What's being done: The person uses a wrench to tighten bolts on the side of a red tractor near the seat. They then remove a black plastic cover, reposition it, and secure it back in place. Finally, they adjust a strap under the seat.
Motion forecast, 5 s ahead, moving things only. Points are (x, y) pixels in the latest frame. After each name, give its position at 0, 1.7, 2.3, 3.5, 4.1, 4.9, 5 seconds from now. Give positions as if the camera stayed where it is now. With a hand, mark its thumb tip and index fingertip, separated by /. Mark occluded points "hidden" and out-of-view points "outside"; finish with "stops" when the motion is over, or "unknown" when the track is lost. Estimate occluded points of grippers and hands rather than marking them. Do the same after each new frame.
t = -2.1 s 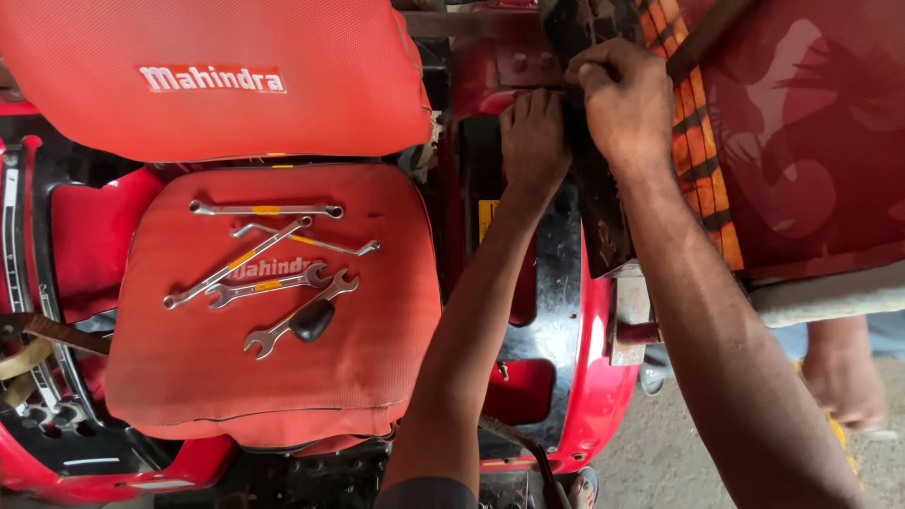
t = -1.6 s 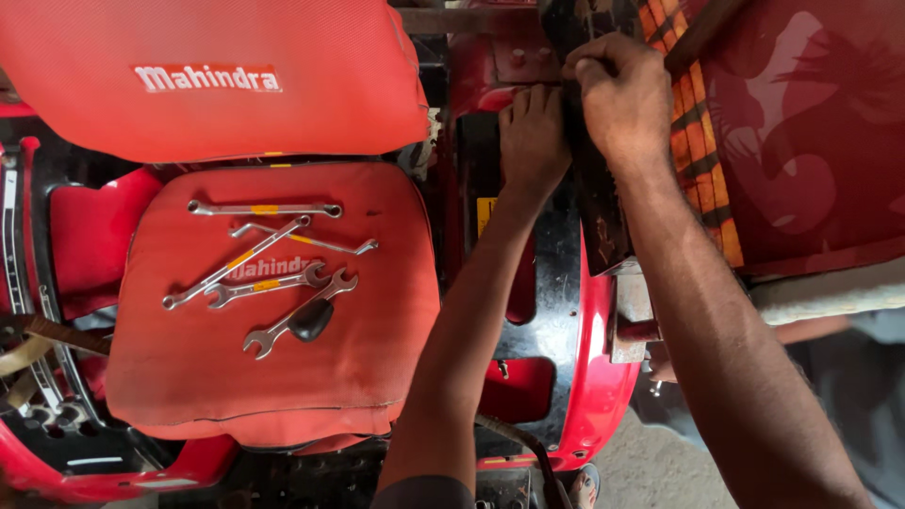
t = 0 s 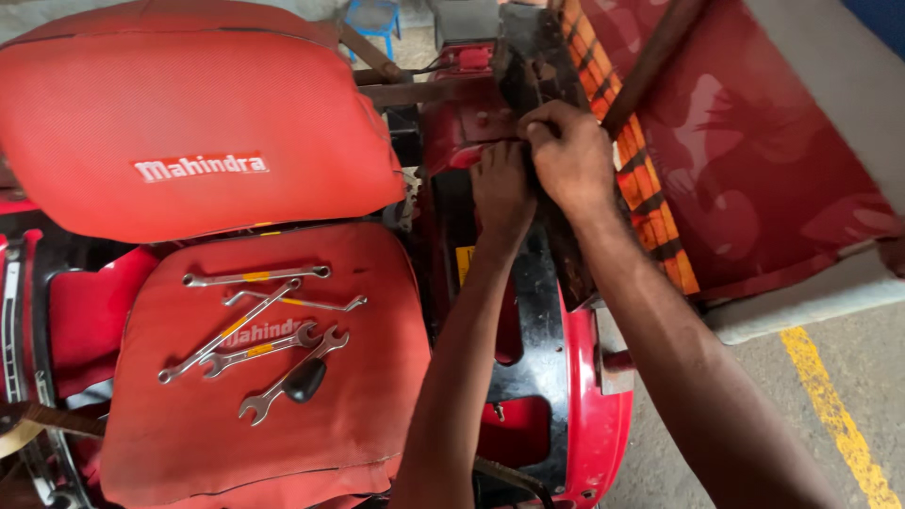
black slotted cover with yellow label: (518, 322) (482, 349) (480, 325) (562, 421) outside (161, 376) (153, 383)
left hand: (531, 158)/(527, 133) (298, 354)/(290, 349) (429, 439)/(418, 432) (386, 376)/(385, 372) (299, 383)/(305, 411) outside outside
right hand: (536, 124)/(528, 122) (506, 265)/(507, 245) (466, 396)/(434, 350) outside outside unknown

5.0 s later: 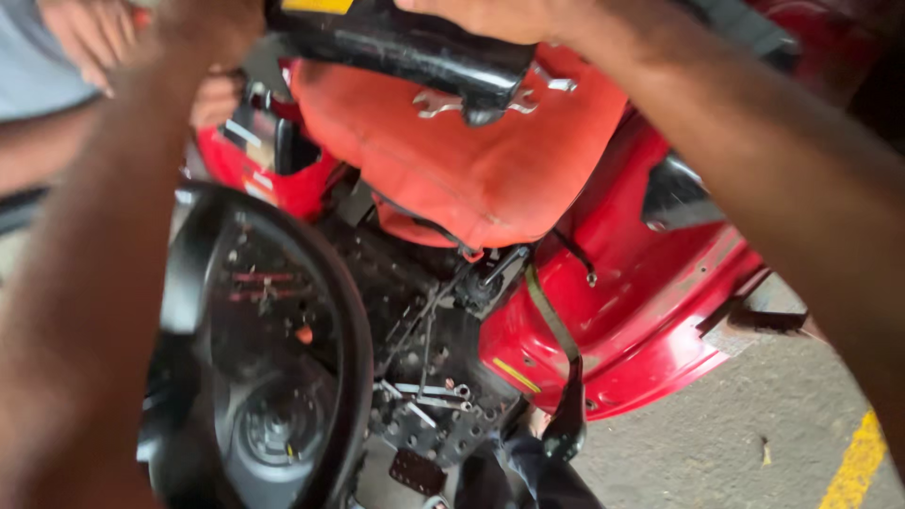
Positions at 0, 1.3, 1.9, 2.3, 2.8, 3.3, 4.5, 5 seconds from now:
black slotted cover with yellow label: (396, 40) (410, 19) (426, 9) (399, 8) outside (644, 141) (748, 284) (642, 272)
thin black lever rod with metal tip: (578, 256) (583, 252) (636, 198) (662, 209) (678, 208) (700, 206) stops
left hand: outside/(248, 9) (422, 72)/outside (409, 43)/outside (378, 22)/outside outside (761, 5)/outside (603, 231)/(627, 215) (568, 239)/(580, 232)
right hand: (417, 17)/(437, 12) (575, 305)/(582, 279) (665, 204)/(671, 200) (659, 213)/(669, 201) (705, 238)/(686, 212) (712, 285)/(638, 252) (797, 431)/(776, 407) (691, 414)/(689, 415)

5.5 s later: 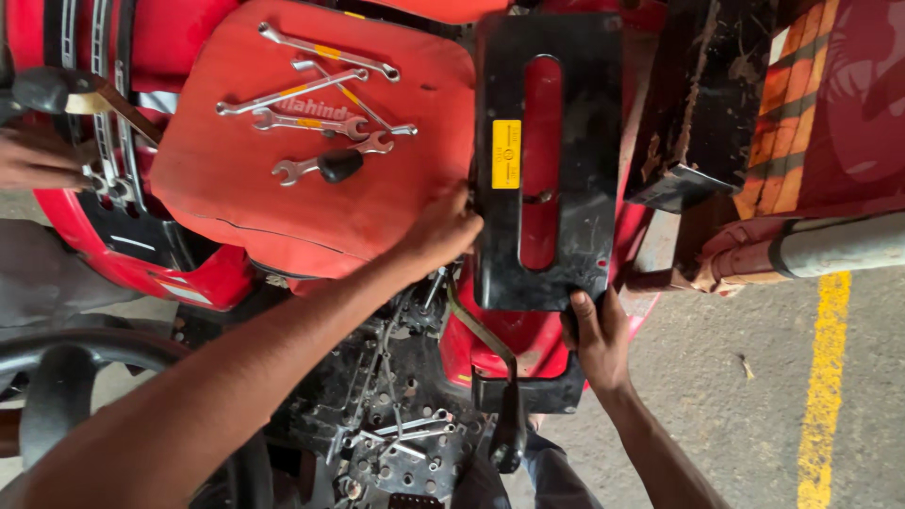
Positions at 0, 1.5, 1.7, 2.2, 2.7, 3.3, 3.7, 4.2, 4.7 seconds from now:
black slotted cover with yellow label: (542, 212) (551, 209) (553, 215) (556, 215) (555, 210) (561, 216) (553, 212) stops
left hand: (474, 218)/(483, 195) (522, 196)/(496, 164) (525, 200)/(505, 172) (518, 215)/(508, 145) (500, 267)/(526, 166) (495, 283)/(534, 180) (489, 288)/(534, 185) (502, 279)/(538, 185) (502, 280)/(536, 189)
right hand: (579, 290)/(575, 296) (574, 317)/(594, 292) (552, 346)/(573, 328) (554, 296)/(567, 290) (523, 257)/(541, 234) (520, 286)/(523, 247) (512, 278)/(516, 241) stops

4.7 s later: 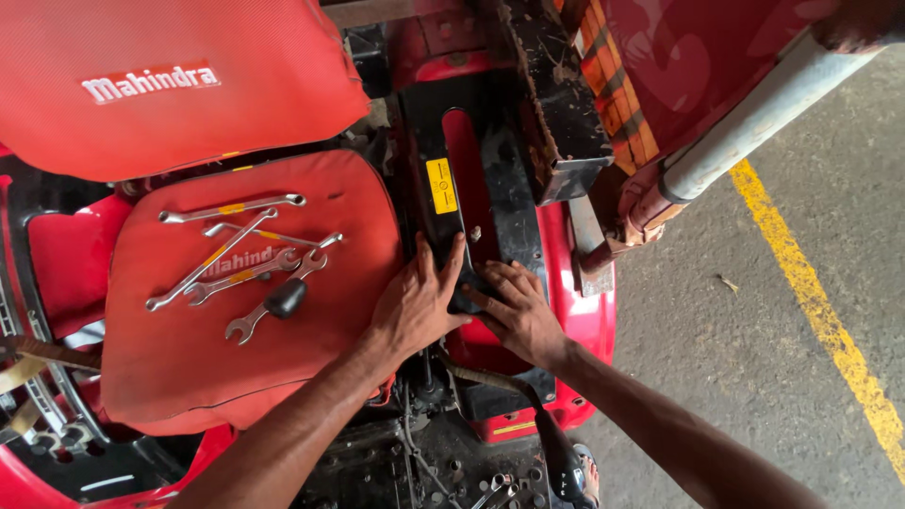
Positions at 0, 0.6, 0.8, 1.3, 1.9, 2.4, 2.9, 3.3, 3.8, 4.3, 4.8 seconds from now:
left hand: (471, 322)/(456, 232) (472, 323)/(456, 232) (471, 325)/(458, 230) (480, 295)/(465, 230) (466, 279)/(459, 230) (457, 271)/(460, 233) (471, 319)/(459, 223) stops
right hand: (478, 317)/(465, 288) (481, 318)/(469, 291) (481, 317)/(469, 290) (301, 267)/(292, 259) (262, 275)/(260, 269) (323, 286)/(318, 270) (553, 264)/(552, 250) (548, 257)/(541, 248) stops

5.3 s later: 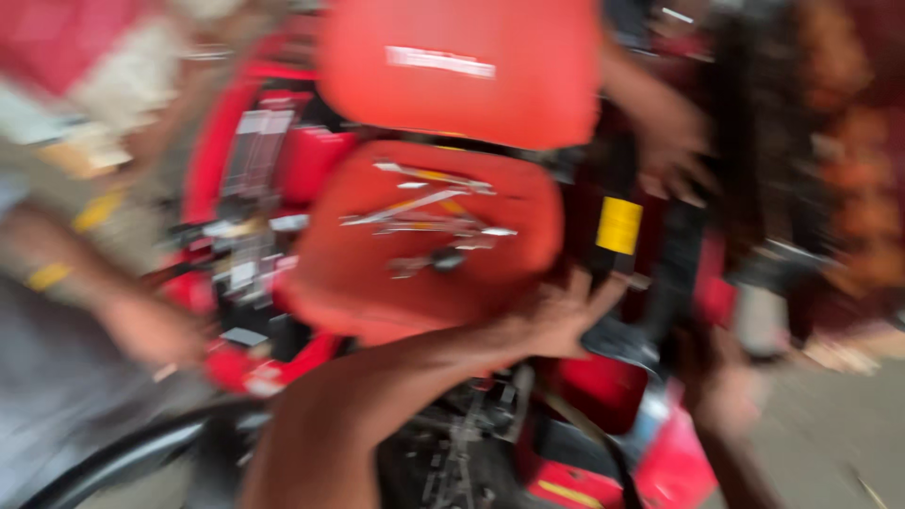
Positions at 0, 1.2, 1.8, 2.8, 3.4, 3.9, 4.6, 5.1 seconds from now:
left hand: (582, 356)/(618, 274) (584, 365)/(620, 275) (585, 363)/(622, 273) (584, 359)/(621, 272) (589, 360)/(623, 274) (587, 368)/(623, 276) stops
right hand: (682, 337)/(694, 330) (694, 337)/(703, 329) (699, 343)/(703, 337) (695, 334)/(709, 344) (701, 345)/(700, 338) (696, 348)/(706, 336) (697, 354)/(705, 338) (697, 348)/(700, 344)

